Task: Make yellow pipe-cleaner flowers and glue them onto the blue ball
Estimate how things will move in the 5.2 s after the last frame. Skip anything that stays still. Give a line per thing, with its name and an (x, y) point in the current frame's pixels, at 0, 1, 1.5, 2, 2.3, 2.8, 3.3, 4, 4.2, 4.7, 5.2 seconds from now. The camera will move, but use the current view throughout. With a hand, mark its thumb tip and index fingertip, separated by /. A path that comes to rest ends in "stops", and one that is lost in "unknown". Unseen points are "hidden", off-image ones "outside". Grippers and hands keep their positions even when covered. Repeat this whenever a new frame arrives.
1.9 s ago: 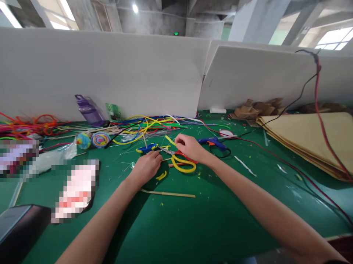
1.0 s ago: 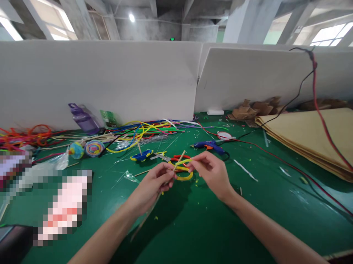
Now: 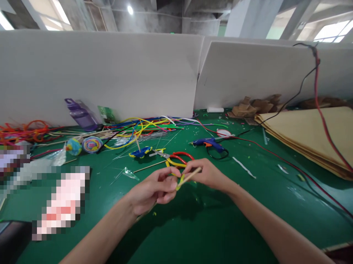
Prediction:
short yellow pipe cleaner: (181, 178) (178, 173) (181, 186) (178, 170) (180, 185) (176, 171) (180, 183) (176, 166) (180, 176) (178, 181) (180, 161)
thick wooden stick: (168, 194) (160, 190) (165, 194) (160, 185) (168, 191) (163, 180) (167, 190) (164, 176) (168, 182) (154, 188) (163, 170)
left hand: (177, 187)/(179, 177) (174, 173)/(175, 172) (181, 191)/(180, 190) (174, 169)/(176, 168) (178, 186)/(180, 185) (175, 171)/(176, 169) (177, 185)/(180, 184) (172, 169)/(175, 165) (176, 177)/(181, 175) (175, 180)/(182, 184) (174, 167)/(176, 162)
right hand: (183, 178)/(184, 179) (183, 172)/(186, 177) (182, 179)/(183, 182) (182, 171)/(187, 175) (183, 174)/(185, 177) (183, 175)/(183, 178) (184, 172)/(187, 176) (182, 169)/(185, 173) (185, 168)/(186, 171) (180, 179)/(183, 183) (185, 164)/(184, 161)

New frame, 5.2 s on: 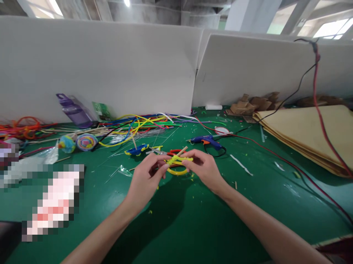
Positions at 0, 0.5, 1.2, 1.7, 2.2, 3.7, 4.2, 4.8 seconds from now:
short yellow pipe cleaner: (176, 159) (199, 158) (185, 174) (169, 165) (164, 166) (178, 174) (177, 178) (174, 170)
thick wooden stick: (158, 169) (173, 171) (130, 178) stops
left hand: (169, 165)/(172, 160) (174, 173)/(176, 163) (174, 167)/(178, 166) (170, 167)/(168, 162) (170, 165)/(170, 169) (176, 172)/(175, 178) (176, 178)/(177, 182) (170, 168)/(170, 171)
right hand: (181, 162)/(180, 159) (182, 163)/(183, 164) (174, 174)/(168, 164) (174, 175)/(174, 179) (178, 171)/(175, 173) (181, 179)/(186, 187) (178, 183)/(185, 187) (184, 167)/(177, 166)

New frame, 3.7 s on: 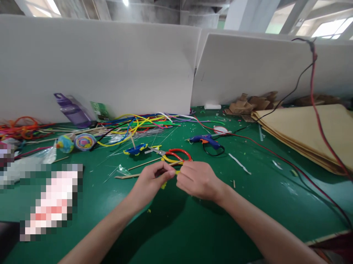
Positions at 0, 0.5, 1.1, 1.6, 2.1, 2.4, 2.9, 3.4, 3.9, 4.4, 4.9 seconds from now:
short yellow pipe cleaner: (177, 173) (176, 177) (173, 169) (172, 171) (171, 168) (168, 161) (166, 162) (168, 165) (169, 169) (170, 170) (170, 166)
left hand: (175, 171)/(174, 177) (175, 177)/(176, 181) (169, 167)/(169, 170) (168, 169)/(174, 164) (170, 173)/(170, 172) (169, 168)/(169, 174) (168, 169)/(166, 176) (172, 174)/(167, 153) (169, 175)/(169, 162) (170, 175)/(170, 164) (170, 170)/(170, 161)
right hand: (180, 178)/(185, 186) (177, 182)/(184, 185) (183, 166)/(176, 165) (180, 168)/(180, 172) (180, 169)/(180, 174) (179, 172)/(176, 178) (177, 174)/(175, 177) (179, 176)/(180, 183) (179, 178)/(180, 183) (179, 177)/(180, 183) (179, 173)/(177, 175)

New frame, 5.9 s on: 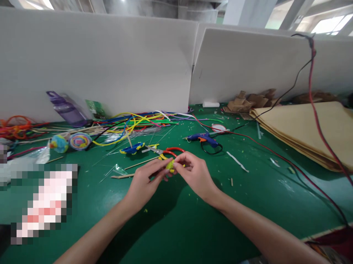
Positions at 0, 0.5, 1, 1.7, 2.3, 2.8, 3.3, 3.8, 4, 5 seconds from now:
short yellow pipe cleaner: (170, 166) (170, 163) (171, 165) (171, 170) (169, 165) (171, 167) (176, 187) (169, 168) (171, 176) (172, 174)
left hand: (168, 170)/(175, 161) (170, 166)/(169, 160) (170, 167)/(172, 163) (171, 168)/(173, 166) (171, 169)/(172, 162) (168, 168)/(172, 163) (176, 187)/(175, 187) (167, 172)/(166, 172) (171, 179)/(168, 177) (173, 175)/(171, 176)
right hand: (175, 164)/(174, 165) (175, 164)/(175, 164) (176, 164)/(175, 164) (174, 169)/(169, 174) (172, 164)/(173, 167) (173, 168)/(175, 169) (179, 188)/(181, 187) (170, 165)/(172, 171) (172, 174)/(174, 177) (173, 174)/(176, 176)

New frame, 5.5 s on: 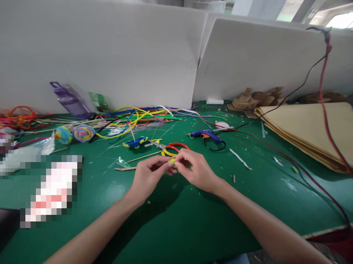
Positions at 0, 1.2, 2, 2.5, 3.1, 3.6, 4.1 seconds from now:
short yellow pipe cleaner: (173, 161) (177, 167) (180, 176) (174, 162) stops
left hand: (174, 163)/(175, 162) (177, 170)/(179, 172) (181, 177)/(180, 181) (176, 164)/(176, 166) stops
right hand: (177, 164)/(177, 168) (180, 167)/(183, 170) (181, 176)/(185, 179) (176, 161)/(177, 166) stops

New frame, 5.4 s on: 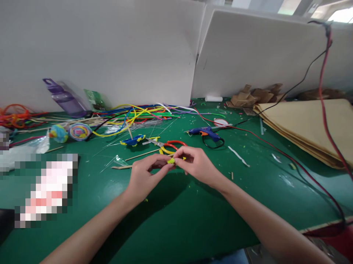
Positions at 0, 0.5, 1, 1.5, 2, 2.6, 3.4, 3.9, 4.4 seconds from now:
short yellow pipe cleaner: (172, 161) (171, 159) (171, 160) (171, 162) (174, 169) (171, 166) (172, 163) stops
left hand: (172, 165)/(172, 161) (171, 160)/(171, 156) (172, 162)/(171, 160) (169, 165)/(171, 161) (171, 170)/(175, 168) (172, 169)/(170, 168) (170, 167)/(176, 161) (171, 165)/(174, 162) (170, 165)/(173, 162)
right hand: (175, 160)/(174, 163) (175, 161)/(176, 164) (176, 162)/(177, 164) (173, 162)/(175, 163) (174, 170)/(174, 164) (173, 161)/(174, 161) stops

